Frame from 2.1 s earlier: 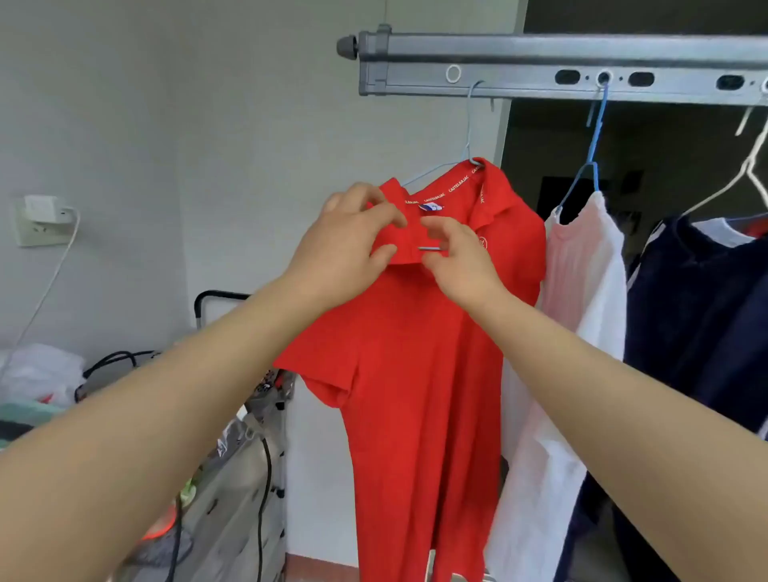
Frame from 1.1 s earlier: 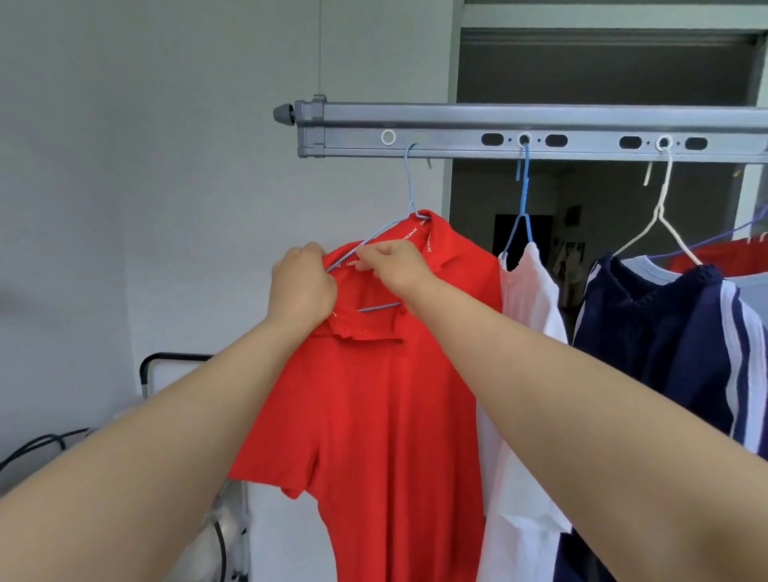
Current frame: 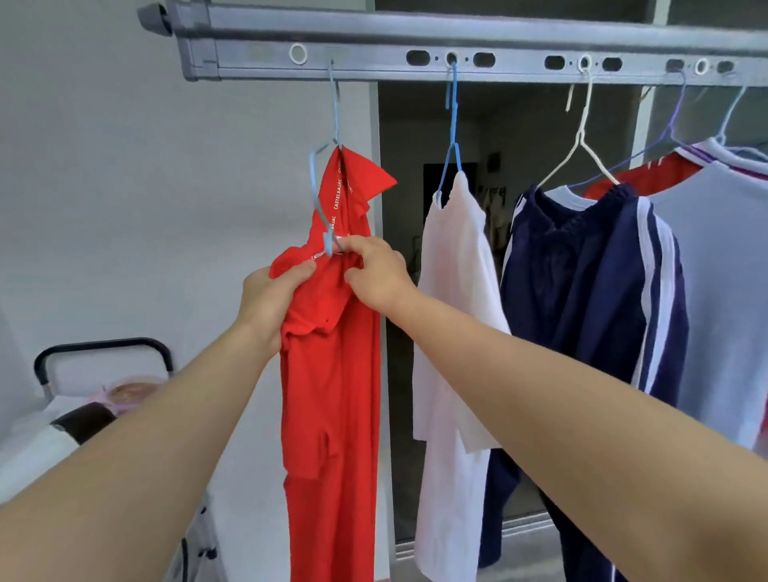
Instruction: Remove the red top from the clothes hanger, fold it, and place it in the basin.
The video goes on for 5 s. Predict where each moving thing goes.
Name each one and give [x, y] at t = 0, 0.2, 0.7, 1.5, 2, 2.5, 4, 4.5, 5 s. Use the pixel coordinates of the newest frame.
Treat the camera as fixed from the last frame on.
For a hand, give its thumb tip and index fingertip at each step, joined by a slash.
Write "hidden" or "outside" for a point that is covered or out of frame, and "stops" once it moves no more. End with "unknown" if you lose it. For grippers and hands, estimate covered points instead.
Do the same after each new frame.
red polo shirt: [332, 372] [346, 367] [323, 360] [341, 345] [334, 441] outside outside outside outside
light blue wire hanger: [329, 192] [400, 185] [362, 188] [270, 243] [270, 243] [270, 243] hidden hidden hidden
left hand: [313, 268]/[317, 266] [350, 278]/[350, 265] [299, 225]/[294, 221] [337, 229]/[330, 239] [356, 336]/[342, 342] [399, 454]/[382, 454] [638, 568]/outside [715, 522]/[690, 519] [672, 503]/[701, 526]
right hand: [355, 271]/[331, 246] [389, 249]/[359, 245] [331, 230]/[362, 199] [413, 285]/[411, 282] [401, 414]/[410, 421] [441, 573]/[451, 566] outside outside outside

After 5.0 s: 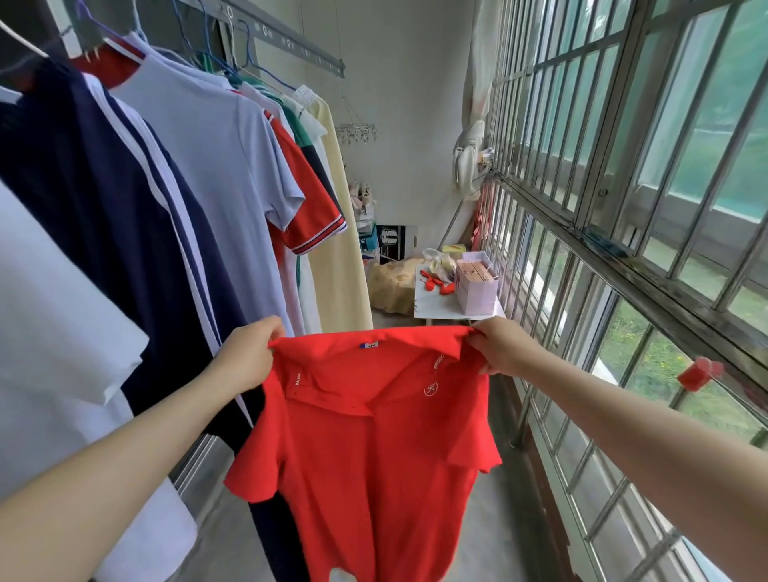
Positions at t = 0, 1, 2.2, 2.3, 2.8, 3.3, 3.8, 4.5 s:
red polo shirt: [374, 450] [395, 442] [394, 444] [392, 443] [399, 436] [411, 426] [401, 419] [377, 421]
left hand: [258, 346]/[277, 346] [303, 367]/[324, 345] [339, 351]/[333, 347] [347, 344]/[334, 340] [381, 338]/[379, 342] [430, 331]/[431, 321] [382, 340]/[406, 312] [369, 323]/[368, 318]
right hand: [472, 333]/[475, 353] [485, 361]/[459, 338] [431, 334]/[446, 343] [433, 332]/[441, 337] [421, 330]/[419, 340] [410, 313]/[406, 324] [410, 317]/[414, 322] [410, 301]/[394, 306]

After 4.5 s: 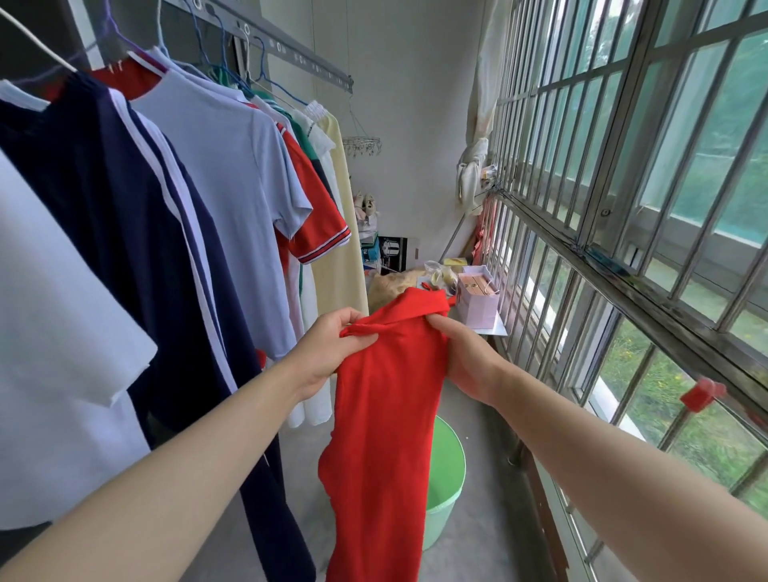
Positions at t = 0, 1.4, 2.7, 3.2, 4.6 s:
red polo shirt: [384, 432] [376, 487] [391, 486] [386, 444] [397, 446]
left hand: [378, 334]/[378, 329] [349, 404]/[365, 381] [369, 407]/[375, 403] [374, 353]/[380, 343] [354, 425]/[379, 407]
right hand: [419, 314]/[403, 318] [399, 430]/[405, 370] [424, 424]/[432, 408] [411, 438]/[400, 412] [466, 411]/[450, 392]

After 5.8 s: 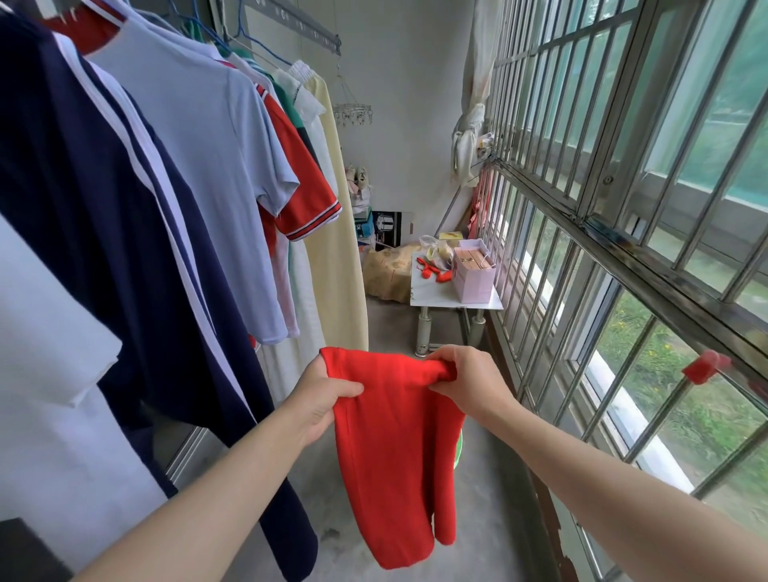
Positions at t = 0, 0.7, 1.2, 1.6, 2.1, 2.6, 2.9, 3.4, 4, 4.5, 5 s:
red polo shirt: [394, 444] [401, 445] [419, 436] [405, 421] [438, 418] [415, 439] [398, 438] [386, 439] [399, 435] [404, 444] [390, 478]
left hand: [360, 394]/[361, 363] [350, 382]/[354, 362] [349, 344]/[345, 340] [376, 404]/[364, 397] [408, 409]/[404, 387] [369, 377]/[384, 380] [357, 376]/[378, 386] [354, 376]/[377, 391] [363, 417]/[368, 392] [359, 414]/[373, 367] [356, 450]/[360, 431]
right hand: [433, 383]/[422, 361] [418, 366]/[423, 361] [434, 341]/[425, 334] [437, 312]/[427, 316] [463, 300]/[451, 316] [451, 386]/[441, 359] [430, 441]/[412, 345] [411, 417]/[407, 351] [423, 402]/[432, 386] [423, 404]/[432, 396] [443, 426]/[452, 416]

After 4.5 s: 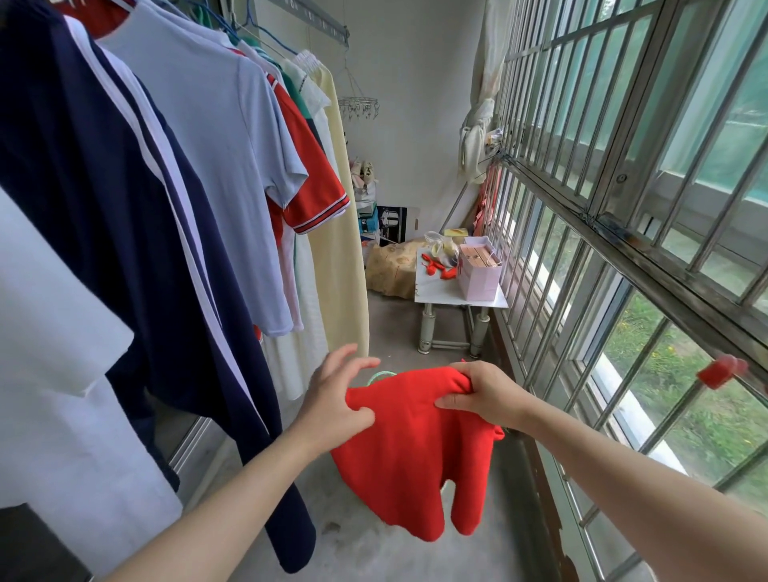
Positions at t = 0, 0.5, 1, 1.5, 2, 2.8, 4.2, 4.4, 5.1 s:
red polo shirt: [414, 444] [398, 478] [391, 464] [416, 429] [396, 429] [422, 383] [417, 410] [424, 387] [429, 360]
left hand: [369, 413]/[384, 365] [365, 448]/[369, 430] [362, 427]/[369, 412] [420, 414]/[426, 390] [372, 383]/[384, 395] [400, 470]/[398, 443] [374, 403]/[403, 416] [400, 389]/[416, 393] [395, 373]/[400, 361]
right hand: [433, 403]/[443, 396] [452, 426]/[462, 416] [449, 397]/[456, 393] [439, 380]/[383, 404] [452, 374]/[422, 393] [471, 339]/[440, 351] [464, 372]/[437, 366] [470, 359]/[454, 352] [475, 320]/[452, 342]

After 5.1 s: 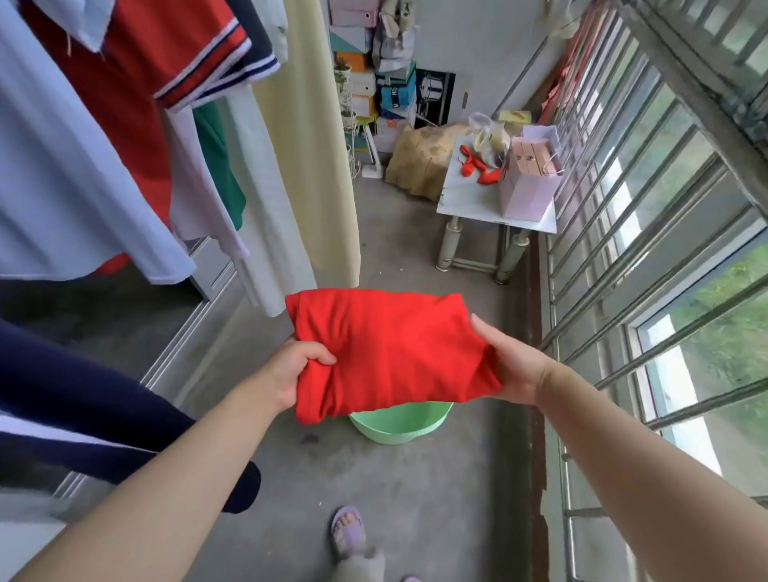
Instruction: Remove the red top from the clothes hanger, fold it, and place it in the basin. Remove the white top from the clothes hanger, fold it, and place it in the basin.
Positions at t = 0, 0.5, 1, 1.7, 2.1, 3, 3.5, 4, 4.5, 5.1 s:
red polo shirt: [390, 352] [382, 321] [390, 366] [389, 381] [389, 382] [389, 387] [389, 387] [389, 387] hidden hidden
left hand: [334, 364]/[347, 344] [348, 295]/[360, 303] [361, 353]/[364, 357] [361, 380]/[362, 378] [373, 393]/[362, 387] [361, 338]/[365, 333] [332, 312]/[338, 309] [229, 301]/[238, 302] unknown
right hand: [466, 319]/[430, 331] [422, 311]/[420, 312] [422, 354]/[418, 349] [410, 371]/[415, 366] [404, 388]/[398, 373] [388, 330]/[385, 337] [370, 297]/[358, 311] [263, 220]/[245, 250] unknown

